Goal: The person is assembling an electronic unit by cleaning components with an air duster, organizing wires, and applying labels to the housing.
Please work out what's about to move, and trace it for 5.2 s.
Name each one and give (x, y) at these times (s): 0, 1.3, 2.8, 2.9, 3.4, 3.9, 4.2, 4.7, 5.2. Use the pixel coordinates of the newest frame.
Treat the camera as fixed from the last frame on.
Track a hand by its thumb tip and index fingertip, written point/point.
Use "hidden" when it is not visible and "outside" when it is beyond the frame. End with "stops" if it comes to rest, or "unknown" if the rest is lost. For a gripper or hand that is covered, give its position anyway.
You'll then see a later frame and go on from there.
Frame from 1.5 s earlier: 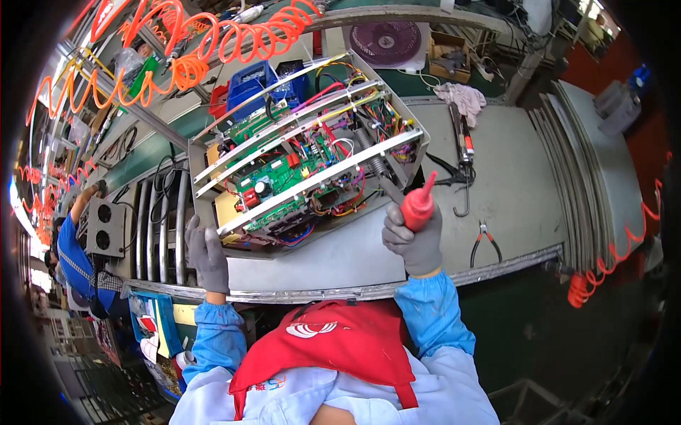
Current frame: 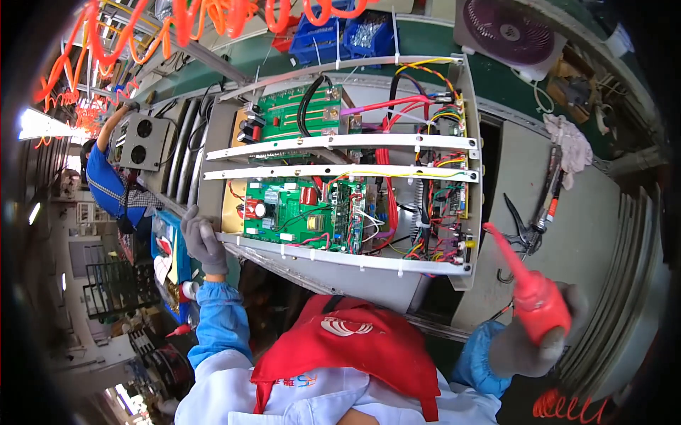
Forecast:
red squeeze bottle with nozzle: (536, 301) (411, 252) (410, 258) (408, 253) (412, 254) (412, 254) (414, 247) (409, 248) (410, 251)
open metal chassis with circuit boards: (340, 170) (344, 177) (345, 181) stops
right hand: (553, 338)/(575, 278) (422, 270)/(424, 239) (429, 286)/(428, 251) (421, 279)/(421, 238) (432, 282)/(429, 246) (425, 278)/(420, 235) (428, 271)/(420, 228) (424, 272)/(414, 232) (425, 273)/(419, 234)

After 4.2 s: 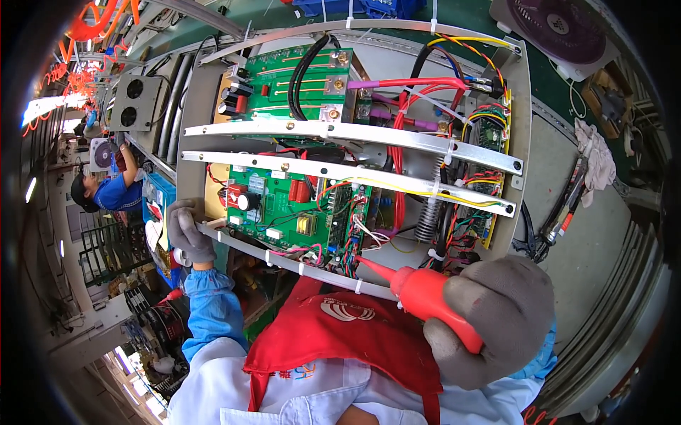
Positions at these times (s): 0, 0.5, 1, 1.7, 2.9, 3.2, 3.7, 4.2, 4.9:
red squeeze bottle with nozzle: (428, 295) (421, 292) (421, 294) (560, 380) (488, 395) (490, 388) (492, 381) (503, 363) (510, 369)
open metal chassis with circuit boards: (349, 158) (348, 161) (350, 160) (334, 164) (337, 217) (337, 211) (334, 207) (337, 206) (346, 208)
left hand: (181, 211)/(192, 210) (181, 212)/(192, 210) (181, 215)/(192, 213) (361, 173)/(350, 160) (347, 256)/(343, 231) (349, 257)/(342, 231) (346, 254)/(342, 226) (343, 256)/(343, 223) (342, 258)/(343, 218)
right hand: (437, 321)/(441, 281) (432, 318)/(432, 278) (433, 316)/(437, 282) (554, 421)/(592, 379) (477, 415)/(502, 412) (478, 405)/(507, 402) (484, 396)/(509, 393) (493, 390)/(522, 370) (499, 399)/(535, 371)

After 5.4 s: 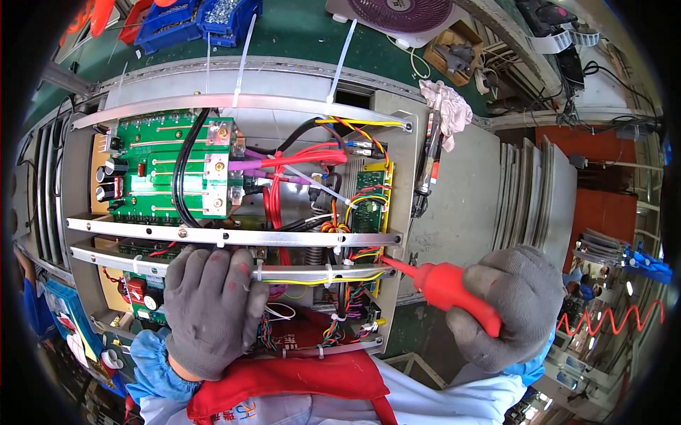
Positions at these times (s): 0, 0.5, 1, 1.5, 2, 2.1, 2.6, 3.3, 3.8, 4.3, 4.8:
red squeeze bottle with nozzle: (448, 289) (459, 290) (424, 313) (421, 314) (426, 311) (445, 327) (485, 260) (462, 233) (458, 217) (464, 222) (454, 231)
open metal chassis with circuit boards: (240, 241) (240, 243) (230, 255) (223, 251) (222, 251) (219, 248) (237, 240) (246, 232) stops
left hand: (259, 285)/(243, 251) (258, 282)/(247, 253) (259, 273)/(245, 257) (263, 269)/(247, 258) (262, 271)/(246, 261) (260, 273)/(245, 262) (261, 284)/(246, 256) (258, 293)/(240, 263) (260, 296)/(243, 260) (261, 290)/(242, 259) (260, 288)/(242, 259)
right hand: (456, 309)/(464, 276) (464, 304)/(475, 281) (429, 328)/(445, 321) (421, 325)/(435, 314) (432, 322)/(445, 313) (449, 337)/(468, 327) (492, 283)/(510, 247) (469, 265)/(473, 247) (473, 243)/(474, 198) (479, 255)/(479, 219) (470, 262)/(478, 215)

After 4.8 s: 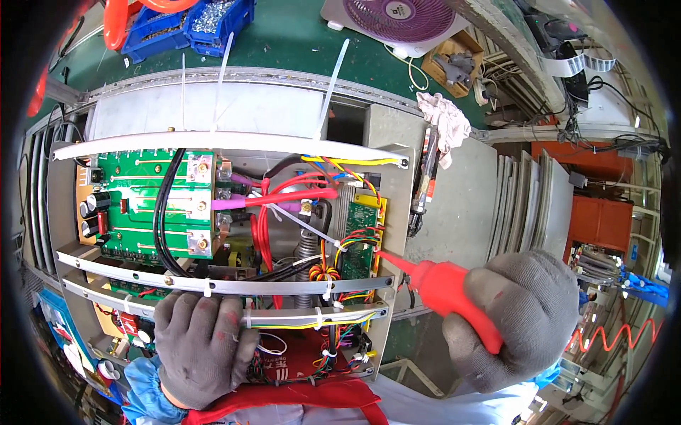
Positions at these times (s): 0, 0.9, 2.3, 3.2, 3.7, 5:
red squeeze bottle with nozzle: (448, 291) (451, 291) (444, 285) (442, 279) (455, 271) (452, 267)
right hand: (462, 319)/(475, 279) (458, 308)/(467, 269) (463, 316)/(464, 282) (452, 309)/(462, 273) (461, 299)/(477, 269) (461, 294)/(474, 264)

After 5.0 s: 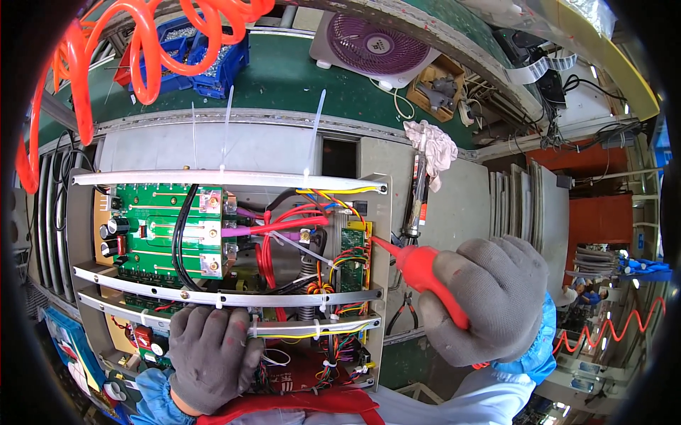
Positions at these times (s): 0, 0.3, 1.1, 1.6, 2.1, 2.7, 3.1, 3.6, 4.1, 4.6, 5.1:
red squeeze bottle with nozzle: (425, 271) (425, 274) (436, 261) (419, 269) (501, 265) (409, 345) (456, 350) (427, 316) (433, 290) (432, 299) (432, 299)
open metal chassis with circuit boards: (232, 287) (232, 287) (230, 287) (230, 290) (223, 296) (187, 333) (198, 300) (236, 255) (220, 239) (221, 269) (215, 285)
orange and black cutting pliers: (405, 308) (405, 308) (405, 308) (405, 308) (405, 308) (405, 308) (405, 308) (405, 308) (405, 308) (396, 328) (449, 394)
left hand: (259, 341)/(242, 316) (259, 340)/(242, 315) (260, 340)/(241, 315) (256, 342)/(241, 316) (258, 338)/(243, 314) (175, 363)/(152, 344) (114, 339)/(103, 330) (103, 329)/(99, 316) (102, 324)/(98, 312) (118, 345)/(114, 336) (157, 290)/(169, 256)
right hand: (437, 295)/(441, 265) (438, 297)/(443, 267) (438, 282)/(447, 252) (433, 290)/(436, 260) (519, 280)/(532, 246) (460, 300)/(426, 278) (479, 317)/(451, 302) (418, 298)/(421, 285) (408, 279)/(435, 281) (393, 320)/(390, 315) (441, 394)/(445, 344)

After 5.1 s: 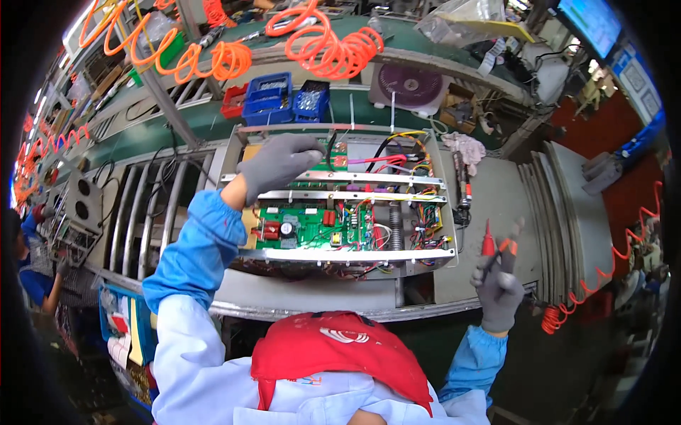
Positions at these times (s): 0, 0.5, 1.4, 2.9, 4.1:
orange and black cutting pliers: (510, 248) (417, 144) (412, 132) (424, 161) (422, 165)
left hand: (317, 157)/(319, 155) (377, 110)/(373, 119) (397, 120)/(393, 125) (395, 180)/(393, 181) (395, 162)/(392, 162)
right hand: (510, 277)/(499, 238) (426, 173)/(430, 138) (429, 153)/(424, 130) (449, 188)/(438, 164) (447, 197)/(439, 177)

